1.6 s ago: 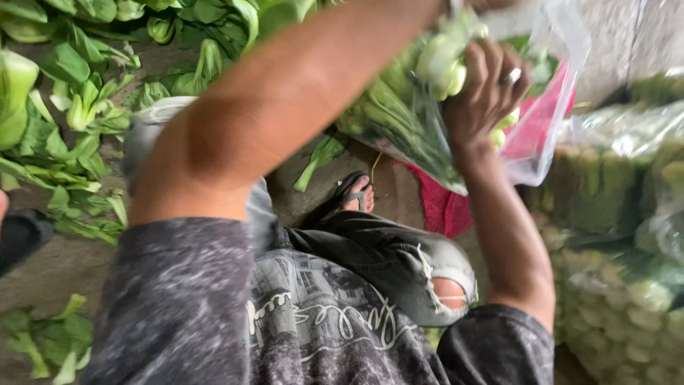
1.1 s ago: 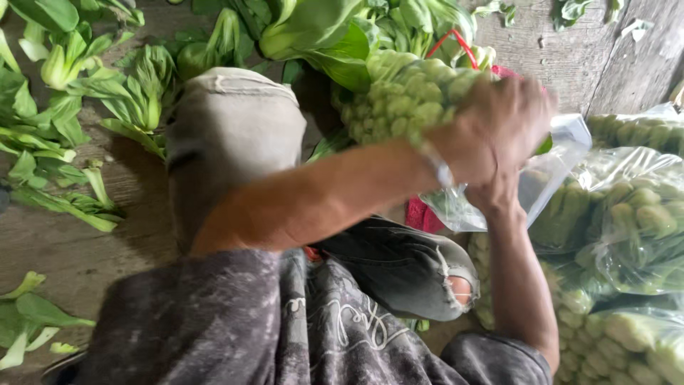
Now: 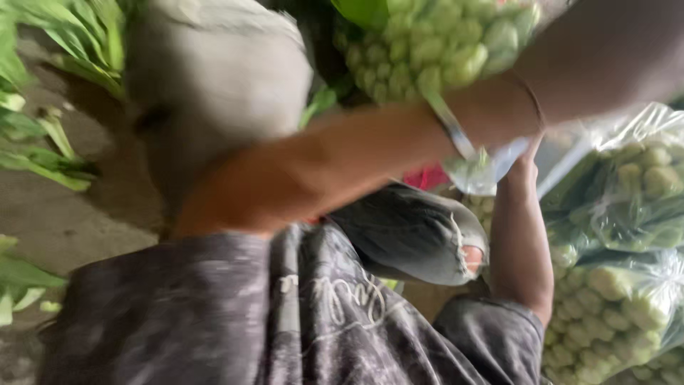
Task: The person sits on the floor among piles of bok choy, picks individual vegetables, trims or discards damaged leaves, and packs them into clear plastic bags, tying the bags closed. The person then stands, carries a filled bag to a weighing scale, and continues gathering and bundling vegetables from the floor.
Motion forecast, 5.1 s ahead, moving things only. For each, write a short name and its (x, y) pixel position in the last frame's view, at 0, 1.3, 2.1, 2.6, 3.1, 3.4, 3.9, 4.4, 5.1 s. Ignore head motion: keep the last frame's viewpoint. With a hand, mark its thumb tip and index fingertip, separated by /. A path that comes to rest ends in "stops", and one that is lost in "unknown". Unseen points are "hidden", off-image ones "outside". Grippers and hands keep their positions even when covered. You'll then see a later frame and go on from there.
clear plastic bag of bok choy: (449, 64) (475, 74) (471, 87) (463, 91) (448, 83) (457, 88) (444, 124) (444, 124) (455, 101)
leafy bok choy bunch: hidden (476, 106) (472, 116) (462, 127) (443, 111) (450, 105) (590, 170) (568, 182) (448, 152)
left hand: (654, 76)/(620, 67) (547, 236)/(511, 229) (545, 273)/(516, 260) (539, 282)/(502, 266) (526, 279)/(503, 261) (518, 260)/(485, 247) (496, 55)/(476, 58) (545, 190)/(566, 166) (438, 176)/(464, 165)
right hand: (489, 103)/(524, 66) (457, 144)/(509, 84) (447, 137)/(499, 107) (438, 148)/(484, 111) (421, 130)/(461, 92) (444, 128)/(479, 90) (585, 191)/(618, 189) (540, 180)/(571, 186) (502, 188)/(520, 167)

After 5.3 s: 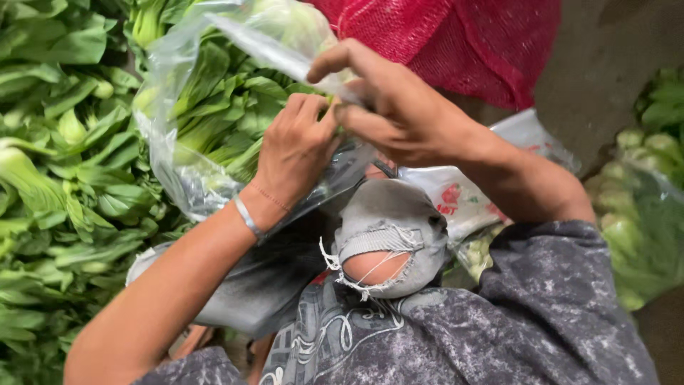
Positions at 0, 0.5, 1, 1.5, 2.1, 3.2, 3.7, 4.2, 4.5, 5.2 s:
clear plastic bag of bok choy: (240, 107) (267, 92) (179, 150) outside stops
leafy bok choy bunch: (326, 107) (365, 77) (274, 139) hidden hidden hidden hidden hidden hidden hidden
left hand: (337, 137)/(340, 100) (357, 85)/(355, 54) (201, 60)/outside outside outside outside outside outside outside outside
right hand: (348, 109)/(323, 69) (374, 61)/(362, 29) outside outside outside (15, 209)/outside outside outside outside outside

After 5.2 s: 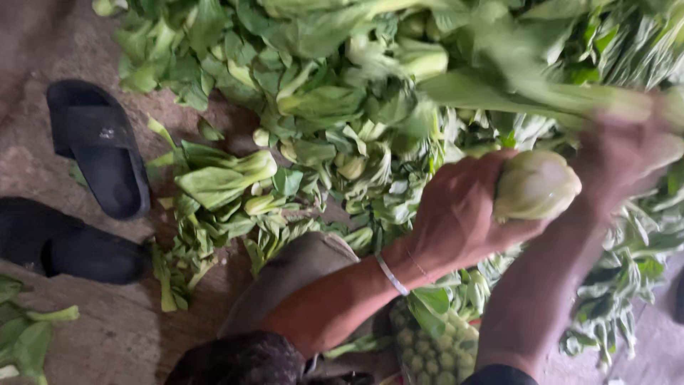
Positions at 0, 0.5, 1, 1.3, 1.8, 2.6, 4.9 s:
clear plastic bag of bok choy: (438, 344) (438, 344) (438, 344) (438, 344) (438, 344) (438, 344) outside
thick pale bok choy head: (534, 187) (522, 191) (443, 133) (399, 98) (400, 94) (555, 311) outside
long-leafed bok choy head: (556, 98) (562, 219) (492, 155) (447, 121) (447, 111) (566, 361) outside
left hand: (541, 222)/(509, 161) (556, 237)/(498, 140) (527, 191)/(424, 99) (476, 140)/(381, 67) (471, 143)/(375, 62) (542, 384)/(543, 274) outside
right hand: (563, 118)/(591, 89) (581, 213)/(583, 192) (560, 56)/(520, 54) outside outside outside outside

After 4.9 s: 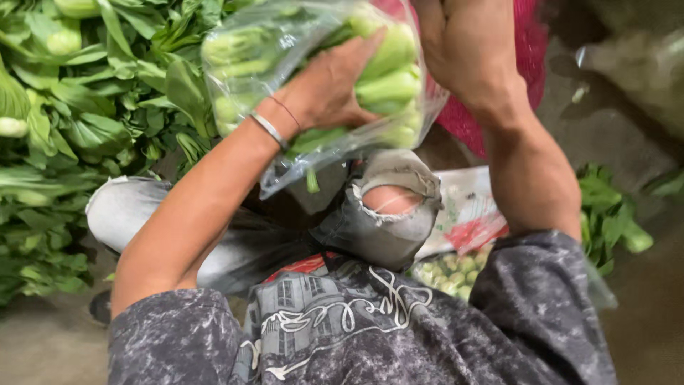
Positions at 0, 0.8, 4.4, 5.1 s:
clear plastic bag of bok choy: (321, 86) (354, 39) (267, 85) (261, 86)
thick pale bok choy head: (385, 51) (414, 13) hidden hidden
long-leafed bok choy head: (385, 91) (400, 39) hidden hidden
left hand: (387, 122)/(381, 21) (424, 11)/outside (283, 37)/(285, 14) (256, 50)/(253, 11)
right hand: outside/(430, 2) outside outside outside

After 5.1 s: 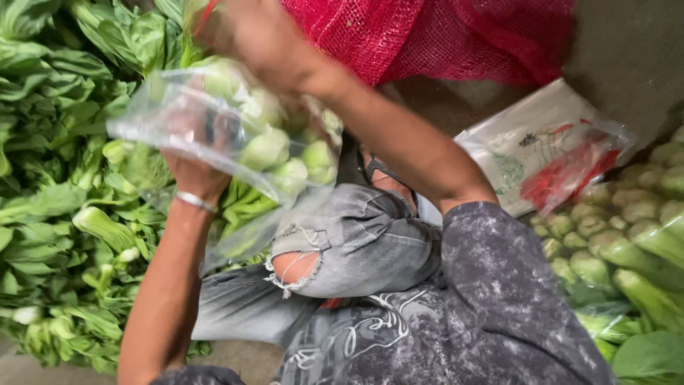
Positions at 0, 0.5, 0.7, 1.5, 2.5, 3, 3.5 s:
clear plastic bag of bok choy: (240, 144) (245, 133) (246, 127) (212, 133) (196, 145) (238, 99) (195, 135)
left hand: (221, 117)/(198, 89) (214, 116)/(181, 82) (255, 188)/(222, 142) (318, 124)/(310, 73) unknown
right hand: (187, 76)/(176, 33) (307, 9)/outside (450, 21)/outside (324, 113)/(307, 27) (285, 160)/(163, 69) (293, 125)/(207, 68) (264, 146)/(182, 94)

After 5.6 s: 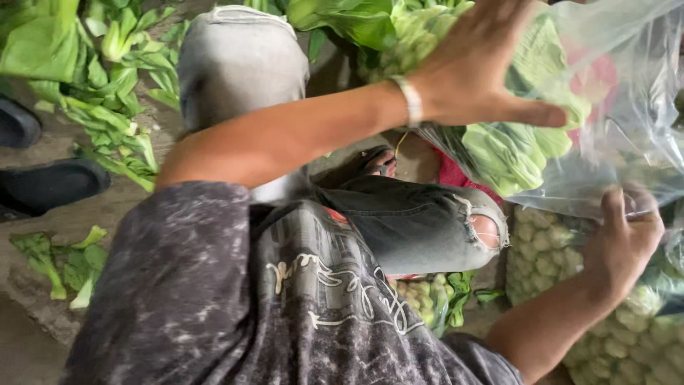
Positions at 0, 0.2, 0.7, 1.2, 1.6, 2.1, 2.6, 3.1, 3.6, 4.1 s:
clear plastic bag of bok choy: (513, 102) (515, 105) (526, 103) (515, 104) (670, 201) outside hidden hidden hidden hidden
left hand: (564, 101)/outside (570, 38)/(569, 13) (534, 33)/(539, 9) outside/(477, 25) (548, 172)/(535, 260) unknown
right hand: (620, 200)/(619, 194) (683, 249)/outside (581, 182)/(612, 154) (629, 148)/(584, 166) outside outside unknown

